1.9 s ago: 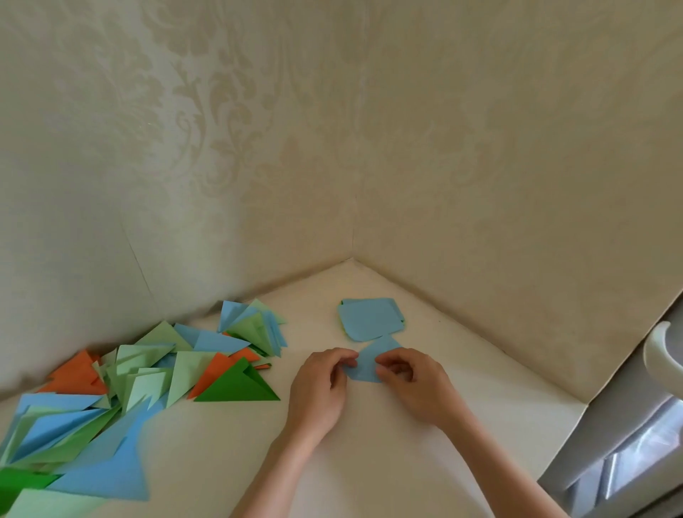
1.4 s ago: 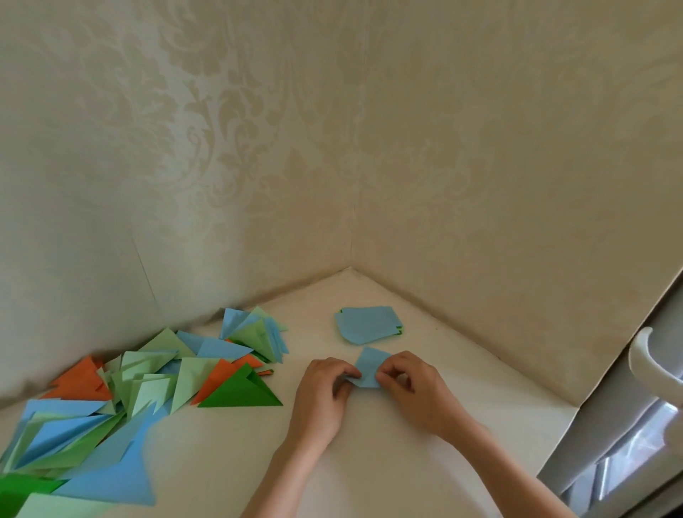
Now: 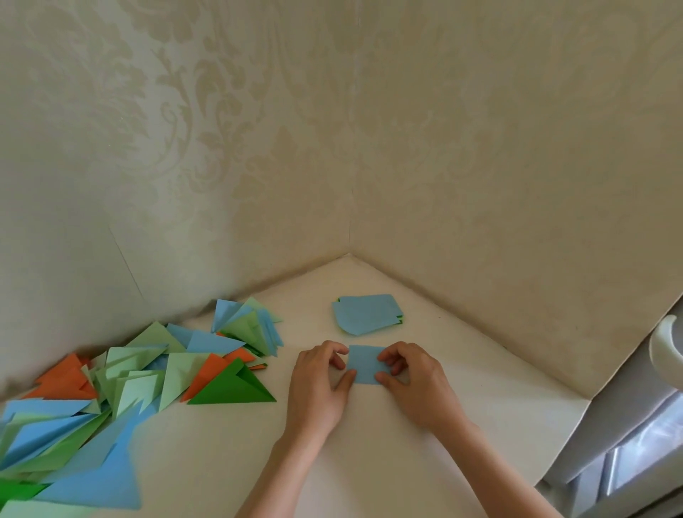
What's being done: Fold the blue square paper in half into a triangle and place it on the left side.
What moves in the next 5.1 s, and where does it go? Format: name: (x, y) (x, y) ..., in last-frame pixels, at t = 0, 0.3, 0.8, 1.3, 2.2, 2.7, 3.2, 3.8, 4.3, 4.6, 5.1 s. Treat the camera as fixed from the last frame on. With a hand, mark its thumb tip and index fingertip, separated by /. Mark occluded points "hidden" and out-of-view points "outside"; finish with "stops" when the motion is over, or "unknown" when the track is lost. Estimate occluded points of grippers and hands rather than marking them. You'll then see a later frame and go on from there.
blue square paper: (367, 364) (371, 363) (359, 381) (341, 374) (340, 373) (338, 371) (339, 375) (242, 395) stops
blue square paper: (366, 313) (366, 313) (366, 313) (366, 313) (366, 313) (366, 313) (366, 313) (362, 310) (371, 337) (375, 361) (374, 364)
left hand: (353, 370)/(349, 354) (361, 373)/(372, 359) (377, 401)/(356, 363) (318, 385)/(332, 373) (321, 379)/(323, 364) (345, 375)/(327, 355) (322, 372)/(327, 359) (225, 394)/(223, 388) (285, 383)/(286, 363) (331, 391)/(347, 366) (364, 387)/(357, 365)
right hand: (379, 375)/(382, 361) (379, 375)/(381, 363) (396, 384)/(371, 362) (357, 380)/(354, 370) (354, 367)/(364, 365) (358, 367)/(362, 366) (366, 359)/(368, 362) (345, 330)/(345, 330) (363, 346)/(365, 345) (359, 391)/(362, 391) (373, 390)/(374, 373)

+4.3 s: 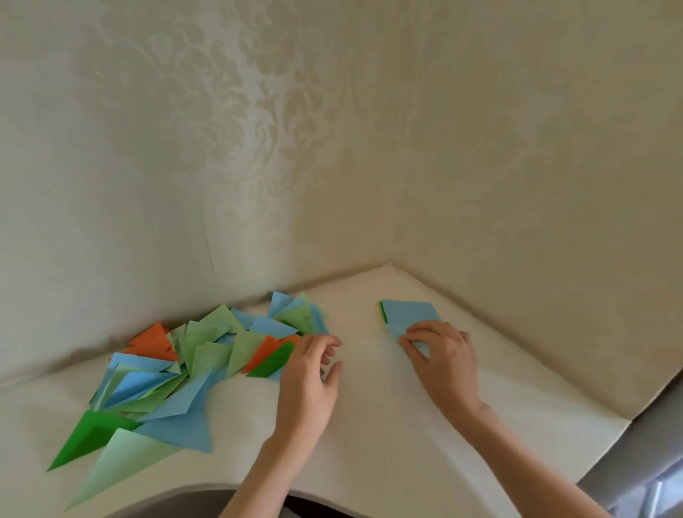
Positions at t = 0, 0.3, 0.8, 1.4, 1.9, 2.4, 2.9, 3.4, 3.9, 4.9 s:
blue square paper: (414, 335) (417, 357) (415, 361) (416, 363) (403, 365) (408, 368) (406, 368) (406, 370) (413, 372) (386, 372)
left hand: (335, 368)/(339, 348) (375, 381)/(391, 359) (405, 381)/(400, 360) (399, 379)/(404, 363) (380, 378)/(394, 364) (396, 377)/(400, 368) (405, 374)/(395, 357) (384, 374)/(389, 354) (423, 399)/(413, 374) (368, 378)/(372, 364)
right hand: (405, 344)/(408, 343) (400, 383)/(403, 384) (413, 384)/(415, 369) (418, 387)/(411, 369) (416, 379)/(418, 379) (419, 401)/(423, 395) (408, 386)/(426, 392) (420, 390)/(423, 378) (437, 361)/(433, 357) (408, 371)/(406, 372)

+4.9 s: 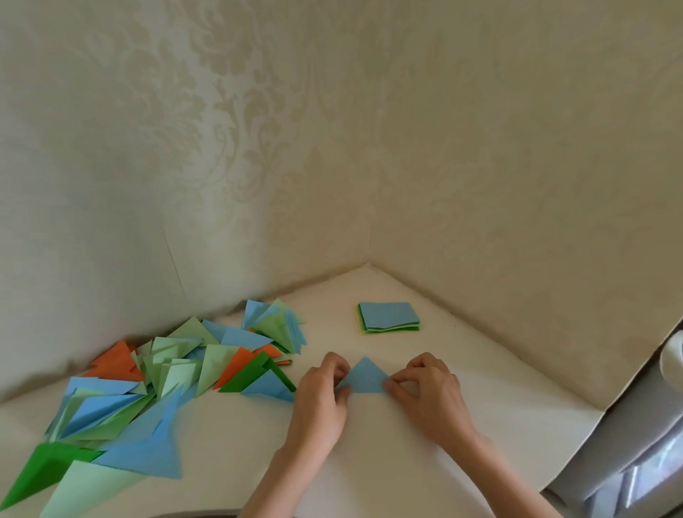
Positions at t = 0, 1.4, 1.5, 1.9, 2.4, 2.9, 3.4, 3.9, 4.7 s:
blue square paper: (364, 378) (365, 379) (365, 378) (364, 372) (275, 373) (279, 376) (293, 345) (266, 397) (266, 397)
blue square paper: (388, 314) (388, 314) (388, 314) (388, 314) (388, 314) (382, 315) (391, 332) (400, 359) (392, 364)
left hand: (345, 386)/(348, 371) (375, 383)/(355, 362) (375, 384)/(360, 362) (351, 367)/(351, 357) (259, 375)/(255, 368) (264, 376)/(264, 368) (294, 359)/(292, 338) (379, 386)/(383, 360) (381, 370)/(386, 356)
right hand: (385, 376)/(384, 377) (389, 377)/(394, 372) (390, 377)/(393, 372) (403, 367)/(398, 373) (380, 344)/(385, 320) (367, 332)/(365, 334) (376, 337)/(378, 336) (386, 379)/(382, 373) (393, 378)/(395, 357)

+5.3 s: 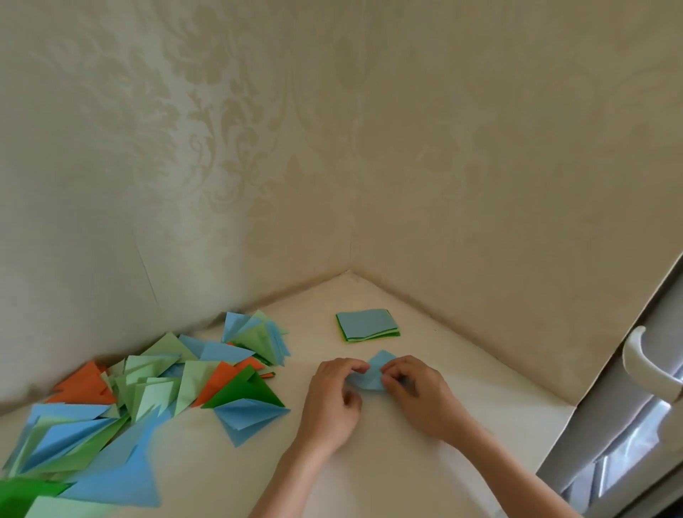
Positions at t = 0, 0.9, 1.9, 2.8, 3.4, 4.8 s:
blue square paper: (372, 373) (376, 376) (382, 379) (362, 384) (356, 379) (362, 380)
left hand: (351, 395)/(370, 368) (369, 379)/(363, 366) (360, 386)/(381, 377) (344, 391)/(354, 381) (364, 377)/(346, 364) (351, 367)/(354, 354)
right hand: (383, 378)/(383, 385) (385, 384)/(392, 394) (402, 373)/(393, 357) (380, 391)/(374, 376) (365, 376)/(374, 380) (379, 382)/(381, 375)

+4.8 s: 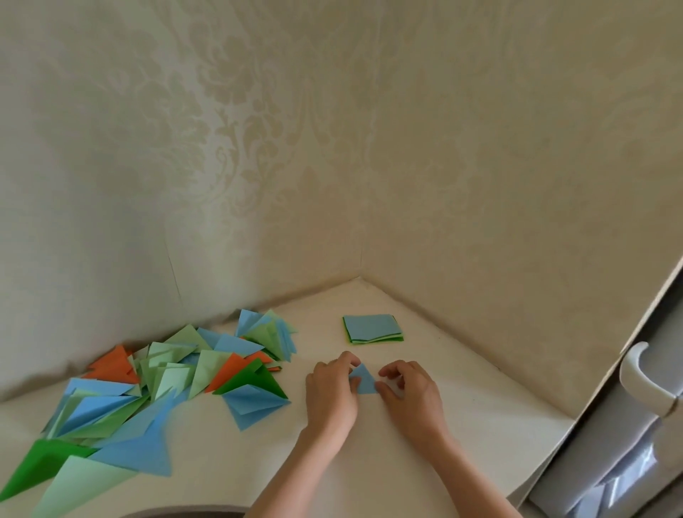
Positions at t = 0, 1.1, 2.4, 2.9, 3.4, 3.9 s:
blue square paper: (363, 380) (241, 348) (248, 389) stops
blue square paper: (371, 327) (367, 328) (370, 368) (366, 367) stops
left hand: (352, 366)/(357, 355) (221, 342)/(230, 336) (346, 393)/(353, 375) (358, 381)/(358, 369) (333, 382)/(352, 373) (344, 391)/(353, 379)
right hand: (379, 382)/(381, 376) (358, 337)/(361, 352) (357, 396)/(358, 392) (358, 387)/(366, 374) (372, 387)/(368, 377) (378, 378)/(378, 384)

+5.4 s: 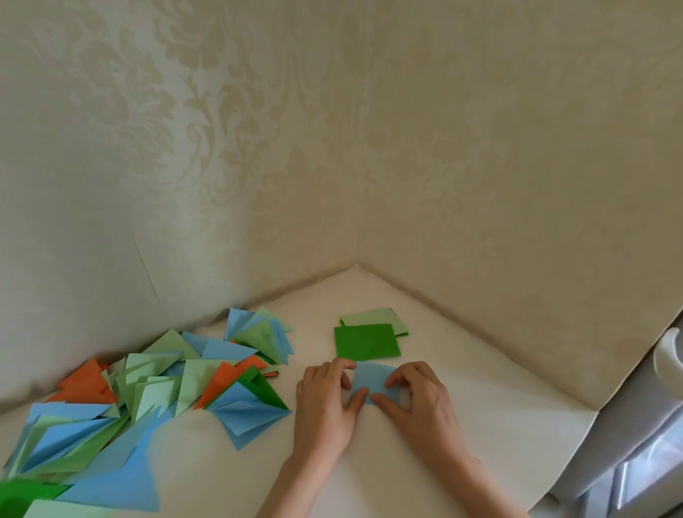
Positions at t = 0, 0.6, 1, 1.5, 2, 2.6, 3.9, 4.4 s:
blue square paper: (375, 382) (378, 385) (385, 393) (362, 407) (359, 399) (357, 405) (211, 479) (226, 447)
left hand: (366, 388)/(358, 368) (350, 384)/(365, 383) (398, 425)/(379, 411) (343, 416)/(346, 418) (355, 405)/(348, 397) (329, 406)/(338, 396) (200, 474)/(197, 481) (214, 448)/(214, 444)
right hand: (376, 398)/(390, 390) (391, 391)/(388, 369) (406, 396)/(394, 387) (377, 409)/(379, 406) (361, 399)/(381, 410) (378, 408)/(382, 395) (253, 443)/(259, 398) (247, 406)/(261, 406)

